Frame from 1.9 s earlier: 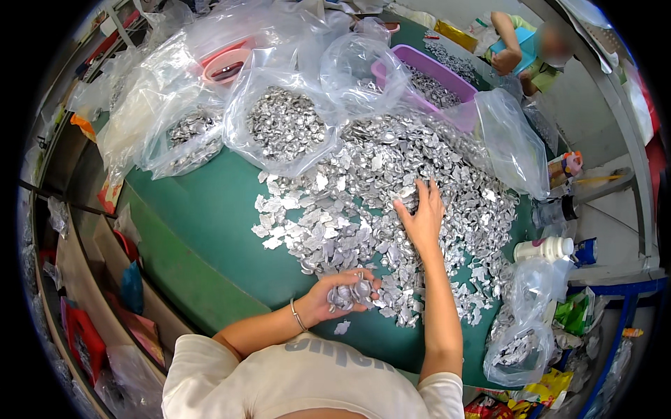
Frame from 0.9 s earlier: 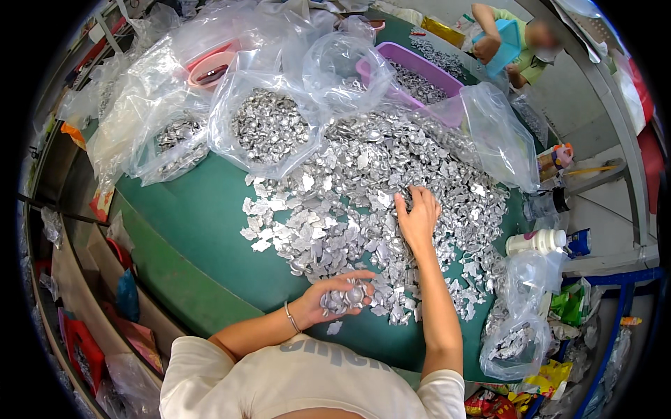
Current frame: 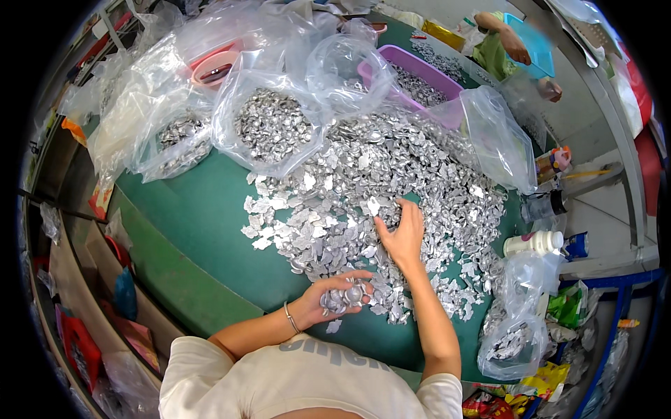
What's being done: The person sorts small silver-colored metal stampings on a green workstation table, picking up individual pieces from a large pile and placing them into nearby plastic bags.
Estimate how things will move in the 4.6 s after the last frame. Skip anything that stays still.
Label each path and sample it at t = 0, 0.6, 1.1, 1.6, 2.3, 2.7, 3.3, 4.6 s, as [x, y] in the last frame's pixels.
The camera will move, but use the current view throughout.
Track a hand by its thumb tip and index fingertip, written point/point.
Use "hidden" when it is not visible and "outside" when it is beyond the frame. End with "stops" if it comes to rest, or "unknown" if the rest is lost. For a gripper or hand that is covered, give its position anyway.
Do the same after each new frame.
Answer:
handful of round silver metal stampings: [344, 299] [342, 299] [340, 305] [346, 306] [352, 298] [345, 314] [347, 323] [348, 330]
left hand: [348, 285]/[370, 275] [345, 285]/[366, 275] [345, 291]/[366, 282] [353, 288]/[371, 287] [356, 279]/[375, 274] [347, 287]/[363, 309] [351, 306]/[376, 310] [356, 320]/[368, 320]
right hand: [378, 218]/[399, 201] [374, 272]/[377, 261] [396, 256]/[402, 242] [404, 245]/[406, 236] [401, 262]/[402, 258] [419, 259]/[423, 254] [397, 275]/[400, 261] [406, 297]/[410, 287]

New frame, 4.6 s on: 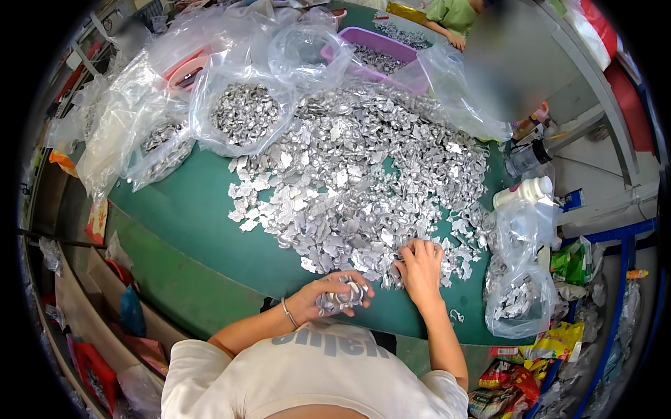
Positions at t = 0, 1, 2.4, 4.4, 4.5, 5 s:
handful of round silver metal stampings: [342, 299] [336, 301] [336, 293] [346, 299] [342, 295] [322, 281]
small bunch of silver metal stampings: hidden hidden [404, 190] [388, 261] [383, 256] [377, 256]
left hand: [348, 287]/[362, 286] [342, 288]/[356, 288] [341, 279]/[363, 268] [352, 284]/[374, 278] [348, 281]/[369, 276] [323, 267]/[348, 258]
right hand: [400, 263]/[402, 252] [372, 270]/[378, 255] [386, 190]/[399, 195] [403, 241]/[390, 235] [399, 240]/[380, 235] [379, 229]/[370, 233]

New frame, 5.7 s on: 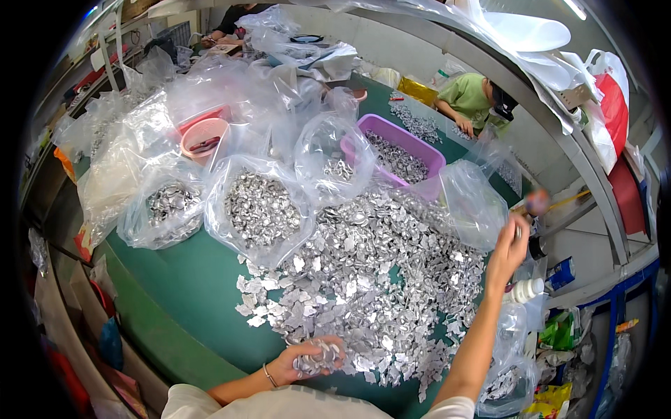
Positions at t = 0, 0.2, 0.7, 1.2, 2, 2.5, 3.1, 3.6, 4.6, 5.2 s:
handful of round silver metal stampings: [318, 360] [319, 358] [310, 350] [300, 343] hidden hidden hidden hidden hidden hidden
few round silver metal stampings: hidden hidden hidden hidden hidden hidden hidden hidden [290, 357] [305, 349]
left hand: [316, 349]/[339, 341] [319, 350]/[341, 341] [309, 339]/[328, 324] [295, 323]/[308, 316] [170, 212]/[163, 200] [319, 335]/[331, 317] [258, 298]/[260, 289] [280, 341]/[281, 334] [299, 349]/[304, 350] [313, 348]/[326, 339]
right hand: [507, 223]/[505, 219] [484, 199]/[484, 192] [413, 331]/[408, 328] [354, 362]/[347, 356] [359, 368]/[357, 360] [342, 362]/[335, 348] [402, 340]/[405, 332] [338, 369]/[340, 349] [375, 349]/[386, 334] [386, 354]/[391, 346]

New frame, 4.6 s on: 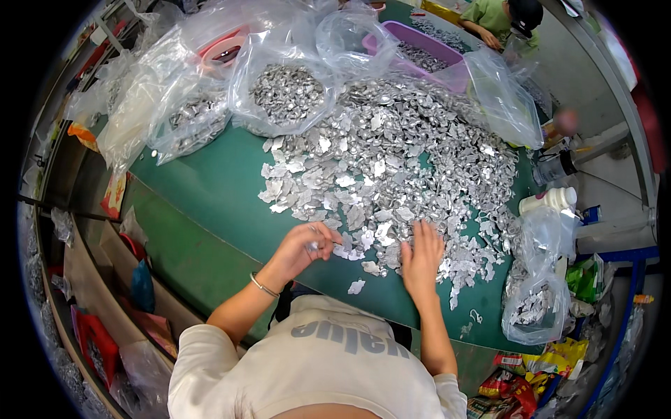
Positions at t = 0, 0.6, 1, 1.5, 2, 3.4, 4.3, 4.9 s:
few round silver metal stampings: [313, 245] [331, 241] [330, 242] [334, 241] [286, 221] hidden hidden hidden
left hand: [324, 236]/[329, 237] [339, 239]/[353, 230] [340, 241]/[355, 234] [344, 242]/[356, 233] [296, 216]/[298, 205] [370, 198]/[390, 186] [334, 225]/[371, 208] [333, 227]/[371, 208]
right hand: [405, 244]/[416, 226] [417, 248]/[422, 240] [395, 261]/[406, 243] [380, 242]/[386, 239] [425, 225]/[419, 229] [419, 222]/[424, 211] [417, 198]/[417, 198] [427, 185]/[427, 181]

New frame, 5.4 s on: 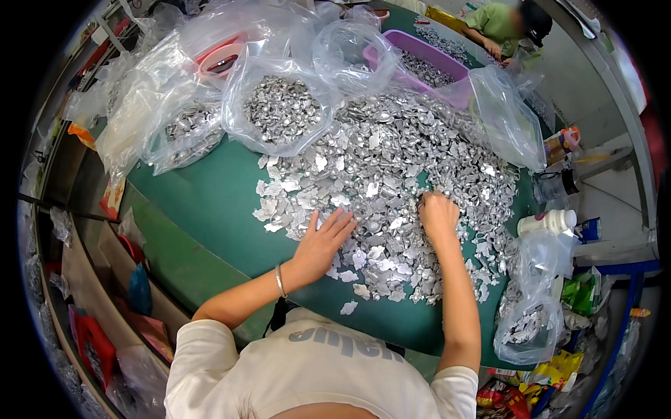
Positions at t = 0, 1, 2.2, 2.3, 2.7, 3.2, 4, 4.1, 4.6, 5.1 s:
few round silver metal stampings: hidden hidden [336, 273] [336, 275] [338, 278] [339, 279] [341, 280] [342, 278] [338, 263] [347, 216]
left hand: [323, 249]/[355, 221] [331, 240]/[347, 211] [347, 253]/[353, 261] [348, 257]/[356, 264] [352, 259]/[361, 267] [354, 260]/[363, 268] [355, 261]/[366, 266] [354, 258]/[364, 263] [346, 244]/[353, 243] [350, 199]/[356, 188]
right hand: [430, 205]/[428, 204] [380, 220]/[386, 222] [397, 229]/[388, 228] [405, 211]/[406, 205] [393, 194]/[403, 193] [385, 197]/[399, 187] [388, 200]/[397, 197] [392, 199]/[399, 197] [374, 231]/[375, 218] [388, 126]/[387, 122]

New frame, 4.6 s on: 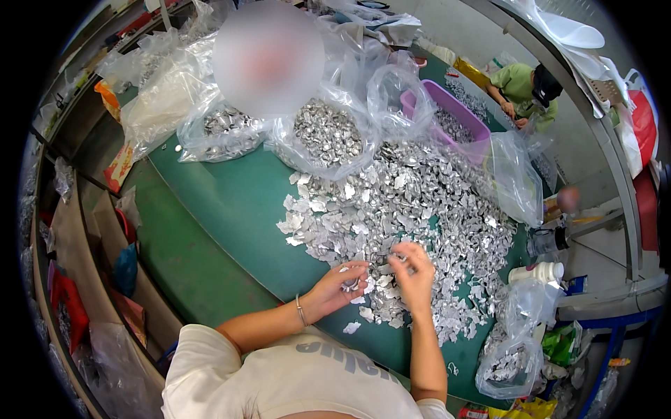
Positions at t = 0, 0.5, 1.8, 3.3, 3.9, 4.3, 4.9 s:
few round silver metal stampings: [349, 285] [366, 243] [381, 235] hidden hidden hidden hidden
few small silver metal stampings: hidden hidden hidden hidden hidden [426, 340] [440, 338]
left hand: [360, 268]/[366, 269] [373, 228]/[378, 220] [380, 222]/[385, 210] [333, 259]/[340, 243] [369, 312]/[384, 295] [353, 301]/[369, 281] [340, 298]/[352, 287]
right hand: [388, 261]/[391, 249] [413, 169]/[413, 165] [406, 240]/[409, 229] [393, 296]/[379, 301] [422, 312]/[408, 316] [440, 321]/[434, 322] [455, 328]/[445, 318]

